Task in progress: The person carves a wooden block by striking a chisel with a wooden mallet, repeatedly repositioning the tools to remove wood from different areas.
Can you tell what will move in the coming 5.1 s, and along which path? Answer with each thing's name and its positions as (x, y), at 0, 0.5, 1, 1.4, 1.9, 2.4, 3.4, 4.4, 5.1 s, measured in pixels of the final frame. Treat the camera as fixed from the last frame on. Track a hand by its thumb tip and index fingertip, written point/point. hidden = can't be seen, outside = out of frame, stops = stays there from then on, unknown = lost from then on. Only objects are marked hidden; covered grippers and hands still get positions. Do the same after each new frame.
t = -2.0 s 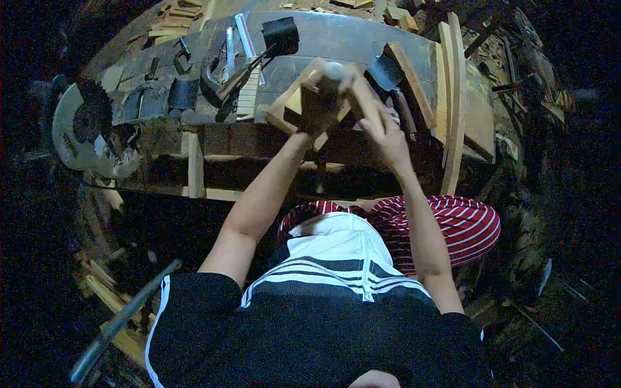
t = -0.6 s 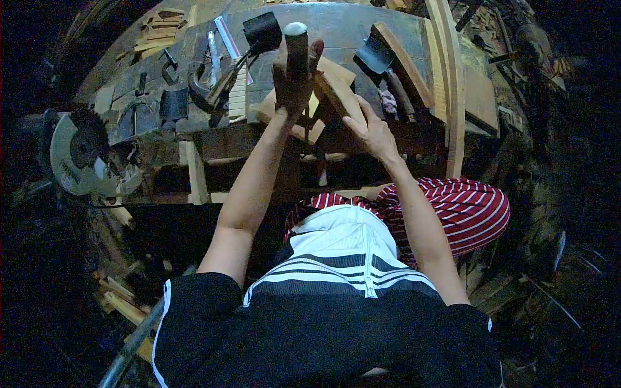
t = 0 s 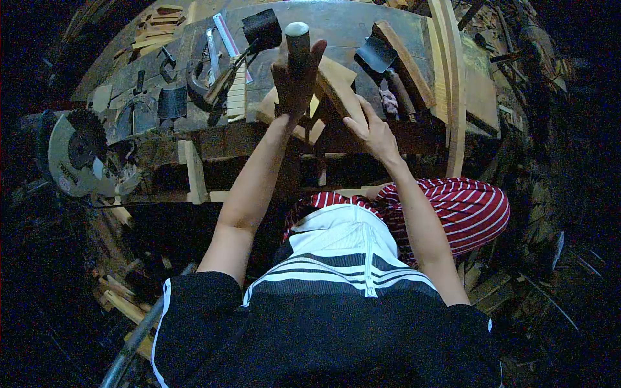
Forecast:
wooden-handled chisel: (298, 58) (300, 60) (303, 61) (310, 62) (325, 63) (332, 65) (297, 66) (259, 74) (263, 74)
wooden stick mallet: (341, 96) (341, 97) (343, 97) (344, 98) (418, 40) (432, 45) (338, 93) stops
left hand: (319, 53)/(305, 51) (326, 52)/(309, 52) (332, 51)/(312, 51) (335, 53)/(321, 51) (347, 56)/(331, 50) (355, 63)/(336, 53) (308, 57)/(301, 55) (259, 51)/(256, 55) (252, 64)/(261, 47)
right hand: (347, 120)/(360, 98) (347, 121)/(359, 97) (346, 122)/(359, 98) (346, 122)/(359, 98) (416, 63)/(407, 54) (389, 60)/(395, 21) (341, 118)/(355, 96) stops

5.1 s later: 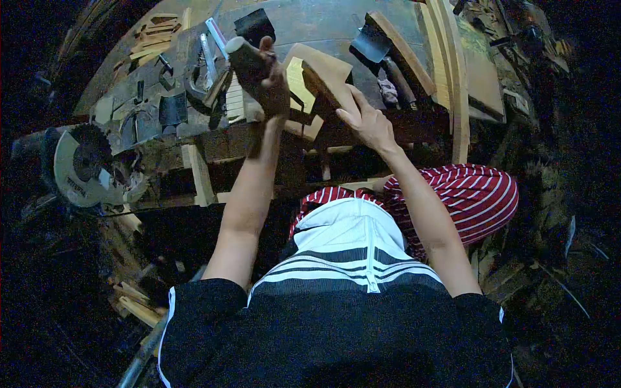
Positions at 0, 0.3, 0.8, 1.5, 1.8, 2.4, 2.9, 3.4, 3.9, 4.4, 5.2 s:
wooden-handled chisel: (256, 72) (283, 69) (262, 76) (240, 86) (233, 85) (287, 54) (355, 99) (347, 103) (347, 104) (338, 104) (337, 101)
wooden stick mallet: (333, 84) (343, 33) (267, 52) (328, 80) (326, 76) (355, 81) (387, 70) (385, 75) (388, 77) (416, 55) (427, 35)
left hand: (244, 63)/(252, 46) (303, 46)/(278, 45) (278, 60)/(272, 50) (221, 62)/(232, 68) (204, 58)/(212, 67) (303, 49)/(297, 45) (382, 103)/(378, 84) (378, 102)/(368, 90) (375, 103)/(364, 90) (368, 106)/(353, 91) (369, 101)/(355, 82)
right hand: (340, 112)/(352, 89) (342, 33)/outside (311, 90)/(312, 49) (335, 105)/(346, 85) (332, 98)/(344, 80) (362, 98)/(365, 87) (397, 89)/(389, 81) (394, 101)/(392, 91) (398, 105)/(398, 93) (420, 94)/(412, 82) (394, 123)/(407, 85)

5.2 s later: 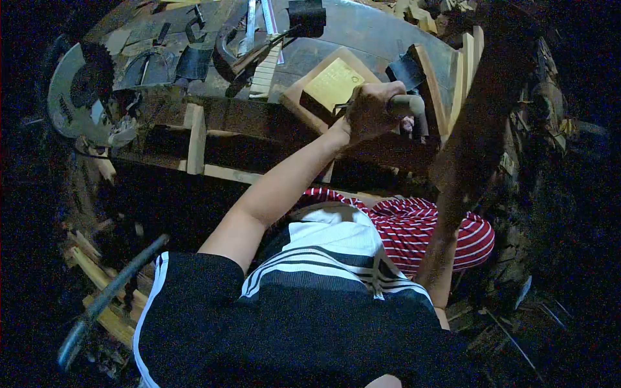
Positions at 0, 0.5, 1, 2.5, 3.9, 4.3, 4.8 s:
wooden-handled chisel: (383, 105) (309, 53) (295, 65) (328, 79) (316, 77) (274, 75) (297, 49)
wooden stick mallet: (485, 97) (373, 97) (368, 98) (371, 95) (380, 77) (368, 91) (368, 89)
left hand: (410, 117)/(406, 97) (319, 41)/(319, 40) (320, 57)/(313, 52) (354, 66)/(345, 71) (336, 69)/(331, 67) (258, 47)/(266, 58) (275, 12)/(287, 24)
right hand: (433, 147)/(450, 121) (373, 118)/(388, 101) (367, 122)/(380, 107) (371, 116)/(385, 99) (381, 103)/(393, 83) (368, 114)/(381, 97) (368, 111)/(379, 95)

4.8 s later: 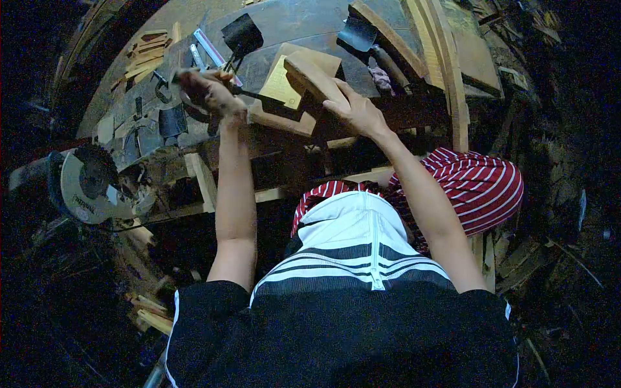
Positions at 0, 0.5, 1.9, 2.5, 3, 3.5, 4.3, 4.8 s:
wooden-handled chisel: (225, 87) (258, 57) (279, 55) (285, 61) (284, 66) (246, 79) (331, 91) (335, 100)
wooden stick mallet: (317, 81) (316, 79) (328, 57) (325, 26) (269, 32) (312, 82) (301, 70) (313, 77)
left hand: (184, 73)/(206, 72) (243, 35)/(254, 37) (297, 35)/(286, 42) (300, 48)/(290, 49) (296, 54)/(287, 51) (248, 63)/(251, 67) (341, 96)/(334, 77) (366, 98)/(358, 91)
right hand: (325, 103)/(335, 79) (325, 102)/(334, 79) (332, 70)/(340, 51) (290, 54)/(289, 4) (302, 69)/(309, 13) (322, 109)/(332, 81) (337, 113)/(337, 94) (341, 115)/(338, 101)

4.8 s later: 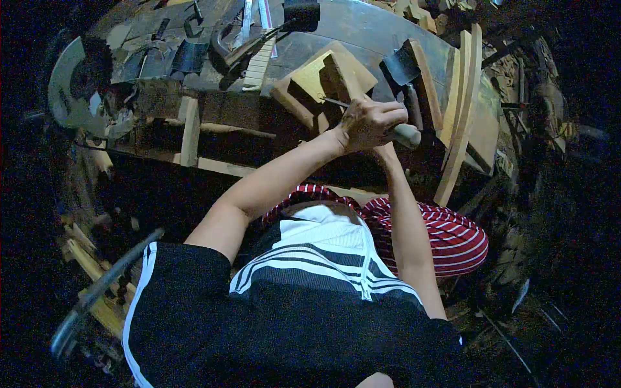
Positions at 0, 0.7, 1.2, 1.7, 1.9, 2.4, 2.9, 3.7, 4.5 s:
wooden-handled chisel: (374, 118) (367, 92) (360, 76) (360, 81) (361, 82) (357, 79) (295, 46) (271, 57) (264, 64)
wooden stick mallet: (346, 85) (342, 72) (398, 64) (486, 51) (393, 46) (441, 51) (352, 81) (352, 87) (351, 87)
left hand: (401, 130)/(398, 121) (392, 97)/(386, 85) (384, 72)/(375, 64) (381, 73)/(373, 72) (383, 71)/(376, 71) (377, 70)/(370, 68) (305, 36)/(307, 37) (294, 44)/(285, 43) (274, 42)/(268, 52)
right hand: (354, 130)/(356, 116) (355, 117)/(359, 109) (403, 82)/(394, 77) (473, 122)/(451, 95) (405, 104)/(431, 62) (400, 117)/(416, 82) (356, 107)/(373, 88) (351, 114)/(368, 94) (350, 114)/(367, 95)

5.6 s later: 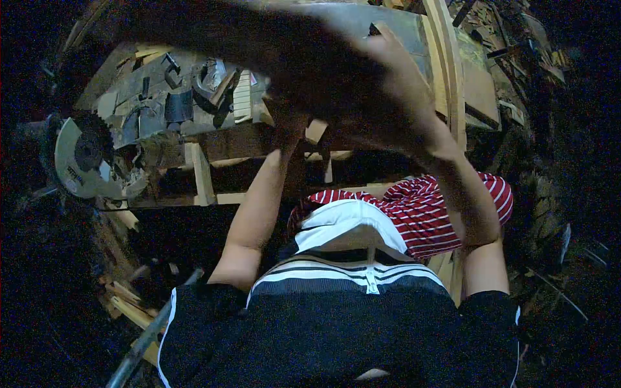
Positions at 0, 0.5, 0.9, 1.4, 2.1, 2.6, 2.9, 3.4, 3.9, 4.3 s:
wooden-handled chisel: hidden hidden (269, 90) (230, 111) (263, 66) (290, 58) (294, 58) (286, 54) (309, 59) (299, 60)
wooden stick mallet: (252, 41) (253, 62) (312, 45) (325, 89) (326, 88) (326, 87) (327, 87) (328, 87) (334, 92) (366, 30)
left hand: (269, 81)/(282, 84) (267, 84)/(281, 84) (264, 76)/(277, 76) (203, 88)/(218, 96) (244, 42)/(256, 45) (290, 41)/(299, 43) (298, 41)/(308, 54) (288, 35)/(296, 52) (327, 43)/(314, 45) (320, 48)/(307, 48)
right hand: (317, 88)/(305, 51) (310, 119)/(289, 58) (321, 77)/(331, 50) (333, 113)/(344, 93) stops

